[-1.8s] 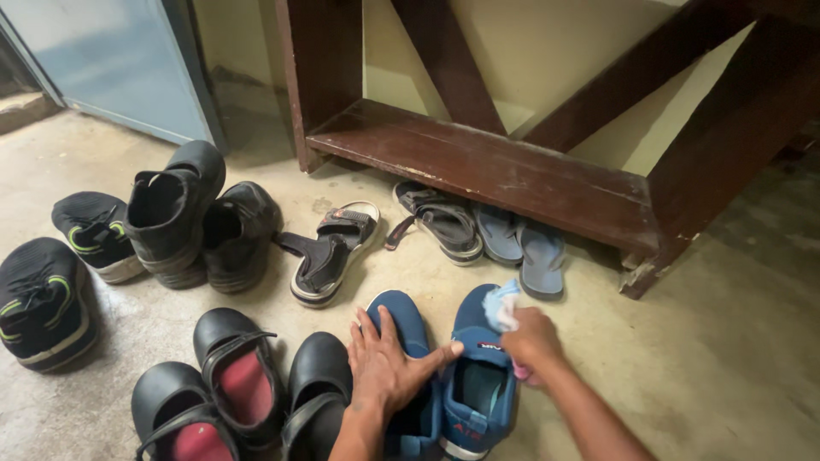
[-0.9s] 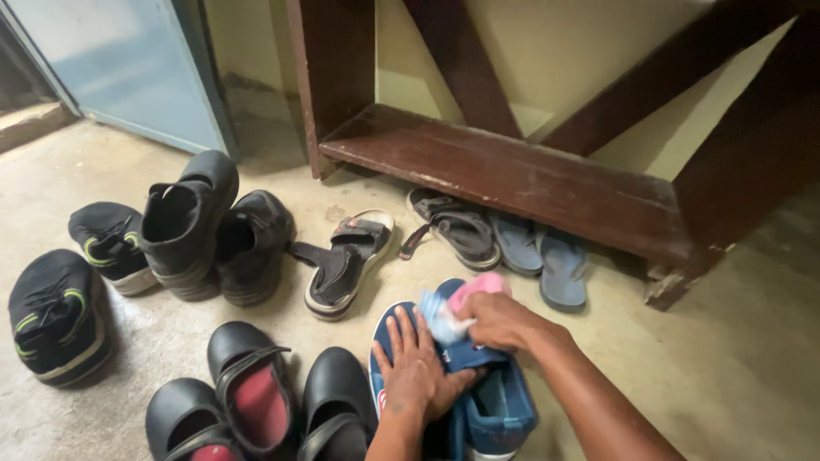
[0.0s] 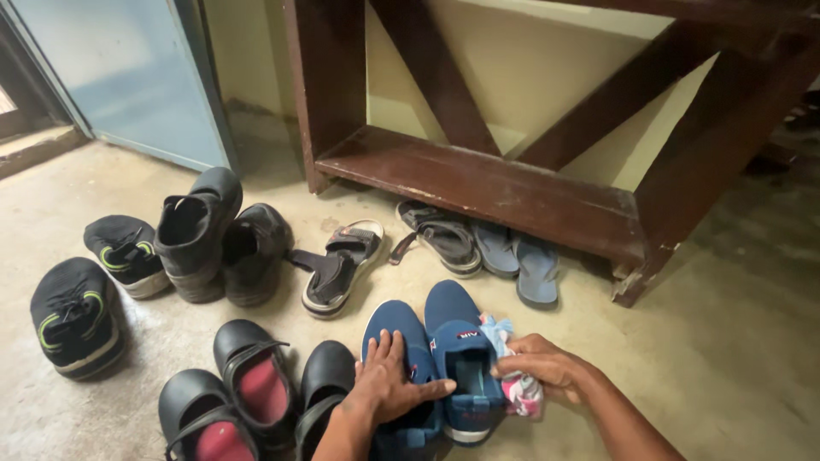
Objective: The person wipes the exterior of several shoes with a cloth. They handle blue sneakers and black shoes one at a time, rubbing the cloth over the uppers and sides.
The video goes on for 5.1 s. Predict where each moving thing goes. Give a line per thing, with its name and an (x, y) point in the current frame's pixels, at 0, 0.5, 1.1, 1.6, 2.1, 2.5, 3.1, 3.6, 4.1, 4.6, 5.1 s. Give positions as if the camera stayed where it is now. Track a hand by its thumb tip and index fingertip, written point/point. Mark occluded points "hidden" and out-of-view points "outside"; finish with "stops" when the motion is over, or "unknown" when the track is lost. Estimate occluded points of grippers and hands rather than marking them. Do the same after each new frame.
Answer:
pink and blue cloth: (512, 371) (509, 358) (476, 320) (504, 355) (516, 319) (443, 323) (424, 275) (183, 252) (142, 323) (91, 375) (269, 254)
blue slip-on sneaker: (401, 371) (400, 386) (389, 354) (376, 331) (385, 329) (376, 332) (390, 328) (161, 319) (42, 397) (38, 382) (49, 384)
blue slip-on sneaker: (464, 361) (461, 367) (445, 349) (452, 340) (452, 340) (445, 348) (450, 316) (229, 289) (156, 304) (140, 341) (153, 363)
left hand: (452, 393)/(390, 333) (437, 400)/(392, 329) (410, 343)/(397, 305) (439, 347)/(398, 313) (441, 358)/(392, 316) (428, 376)/(396, 359) (399, 301)/(399, 301) (154, 318)/(160, 285) (54, 456)/(62, 413) (87, 423)/(72, 404) (177, 296)/(174, 294)
right hand: (497, 373)/(488, 368) (494, 369)/(494, 353) (475, 347)/(476, 335) (481, 367)/(500, 354) (516, 342)/(515, 326) (444, 348)/(456, 325) (446, 297)/(441, 283) (199, 262)/(198, 247) (85, 391)/(85, 374) (109, 417)/(94, 388) (270, 253)/(277, 241)

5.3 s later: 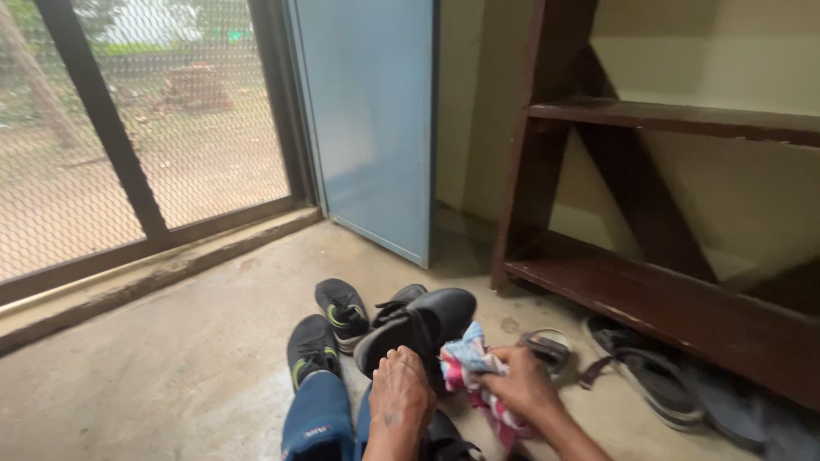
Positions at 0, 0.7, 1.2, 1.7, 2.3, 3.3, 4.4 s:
pink and blue cloth: (474, 369) (454, 312) (664, 398) outside outside (682, 424) (615, 443)
black strap shoe: (415, 329) (437, 323) (649, 434) outside outside outside outside
left hand: (416, 374)/(406, 357) (426, 346)/(415, 315) outside/(605, 434) outside outside outside/(625, 442) outside/(605, 460)
right hand: (479, 375)/(483, 364) (451, 337)/(457, 321) (669, 438)/(683, 410) outside outside (716, 449)/(704, 412) (637, 460)/(618, 438)

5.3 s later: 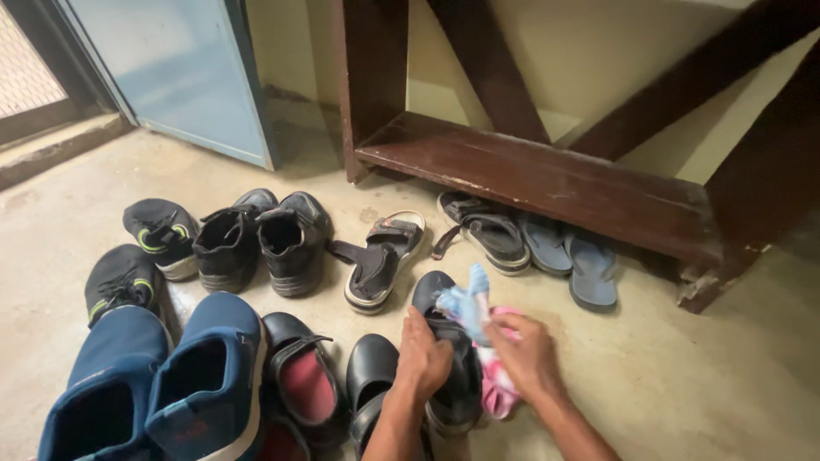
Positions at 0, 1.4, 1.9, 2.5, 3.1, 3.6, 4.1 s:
pink and blue cloth: (483, 330) (506, 378) (408, 291) (503, 304) (430, 261) (471, 335) (521, 341)
black strap shoe: (448, 352) (453, 329) (466, 364) (464, 349) (466, 351) (453, 342) (452, 344)
left hand: (451, 336)/(409, 307) (479, 404)/(420, 315) (449, 348)/(430, 308) (482, 362)/(423, 306) (470, 349)/(431, 299) (460, 353)/(461, 326) (459, 410)/(418, 327)
right hand: (488, 336)/(493, 331) (494, 358)/(491, 365) (436, 293)/(410, 283) (524, 301)/(519, 293) (450, 281)/(440, 268) (489, 334)/(492, 325) (524, 347)/(531, 346)

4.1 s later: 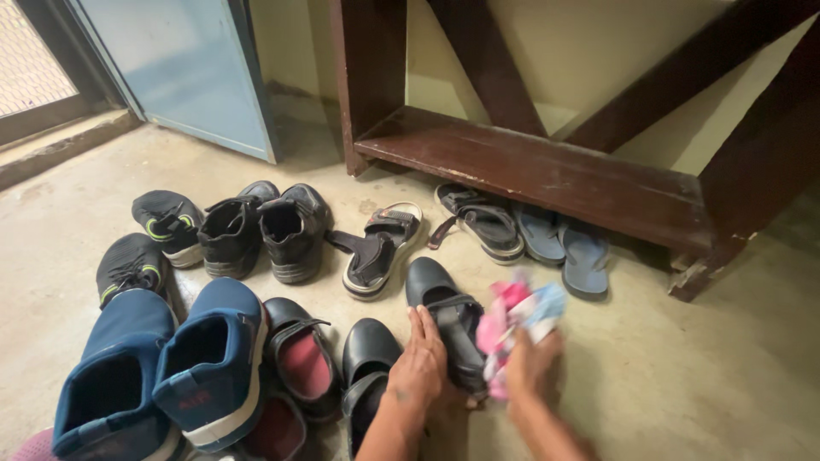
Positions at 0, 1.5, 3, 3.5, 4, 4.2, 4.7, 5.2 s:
pink and blue cloth: (515, 320) (448, 285) (432, 253) (444, 296) (436, 268) (437, 278) (444, 265) (452, 276)
black strap shoe: (448, 323) (473, 337) (465, 337) (459, 327) (461, 346) (458, 338) (478, 346) (472, 337)
left hand: (455, 384)/(416, 307) (464, 354)/(445, 292) (424, 280)/(426, 251) (451, 329)/(443, 323) (450, 286)/(433, 263) (434, 305)/(434, 304) (433, 276)/(421, 265) (472, 344)/(422, 289)
right hand: (517, 326)/(525, 325) (480, 297)/(461, 281) (465, 288)/(473, 266) (474, 283)/(463, 289) (470, 292)/(472, 276) (469, 302)/(476, 275) (476, 260)/(468, 271) (472, 280)/(461, 252)

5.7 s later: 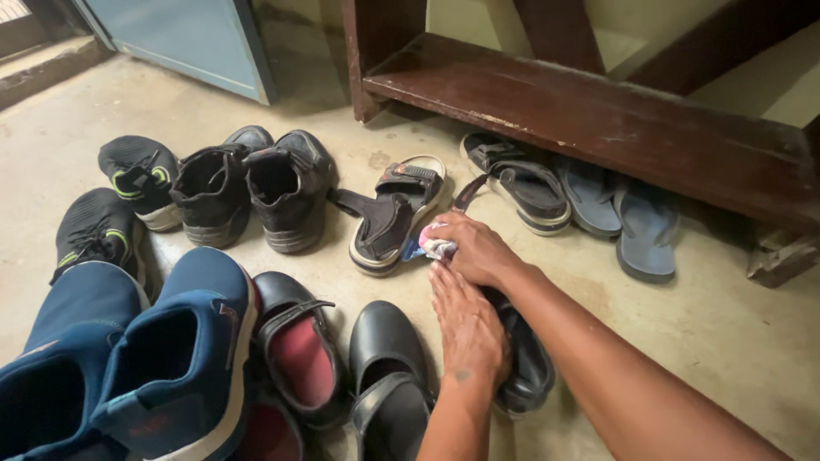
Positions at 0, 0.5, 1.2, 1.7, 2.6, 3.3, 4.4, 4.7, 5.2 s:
pink and blue cloth: (433, 243) (489, 270) (512, 275) (514, 265) (517, 293) (524, 294) (487, 292) (523, 323) (538, 298)
black strap shoe: (512, 339) (519, 353) (508, 338) (510, 336) (480, 293) (480, 284) (498, 291) (491, 288) (499, 293)
left hand: (482, 301)/(452, 269) (508, 343)/(467, 275) (496, 326)/(460, 272) (496, 336)/(460, 272) (504, 343)/(467, 277) (525, 378)/(470, 286) (495, 365)/(473, 282) (497, 364)/(474, 285) (509, 380)/(470, 287)
right hand: (442, 256)/(426, 238) (512, 287)/(491, 259) (535, 310)/(514, 270) (522, 258)/(513, 244) (522, 344)/(528, 304) (506, 334)/(503, 328) (490, 316)/(498, 302) (511, 285)/(510, 287) (562, 315)/(573, 306)

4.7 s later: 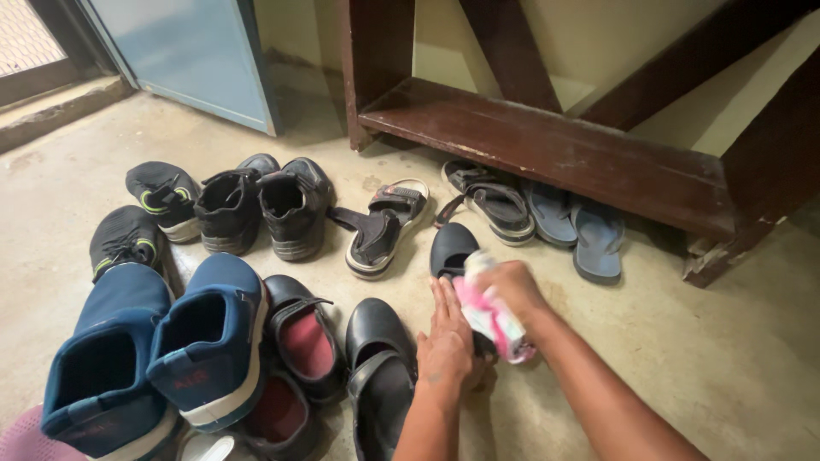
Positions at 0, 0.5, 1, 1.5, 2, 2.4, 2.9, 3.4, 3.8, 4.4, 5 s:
pink and blue cloth: (488, 311) (501, 292) (489, 301) (501, 292) (415, 262) (481, 244) (499, 309) (480, 261) (317, 149) (267, 202) (274, 179)
black strap shoe: (461, 282) (466, 284) (459, 282) (467, 289) (466, 283) (470, 290) (460, 300) (433, 289) stops
black lace-up shoe: (295, 209) (295, 209) (295, 209) (295, 209) (295, 209) (295, 209) (295, 209) (295, 209) (295, 209) (318, 195) (305, 182)
left hand: (468, 345)/(448, 281) (476, 356)/(444, 282) (474, 336)/(449, 281) (466, 335)/(446, 277) (469, 343)/(453, 286) (487, 355)/(446, 283) (452, 346)/(441, 309) (403, 285)/(401, 282) (337, 199)/(331, 188) (260, 218)/(242, 201) (261, 194)/(258, 194)
right hand: (477, 279)/(478, 282) (520, 304)/(530, 298) (518, 304)/(523, 290) (517, 307)/(501, 289) (436, 278)/(414, 266) (503, 259)/(504, 242) (496, 321)/(495, 311) (488, 276)/(479, 267) (340, 172)/(329, 157) (290, 242)/(273, 201) (293, 195)/(287, 189)

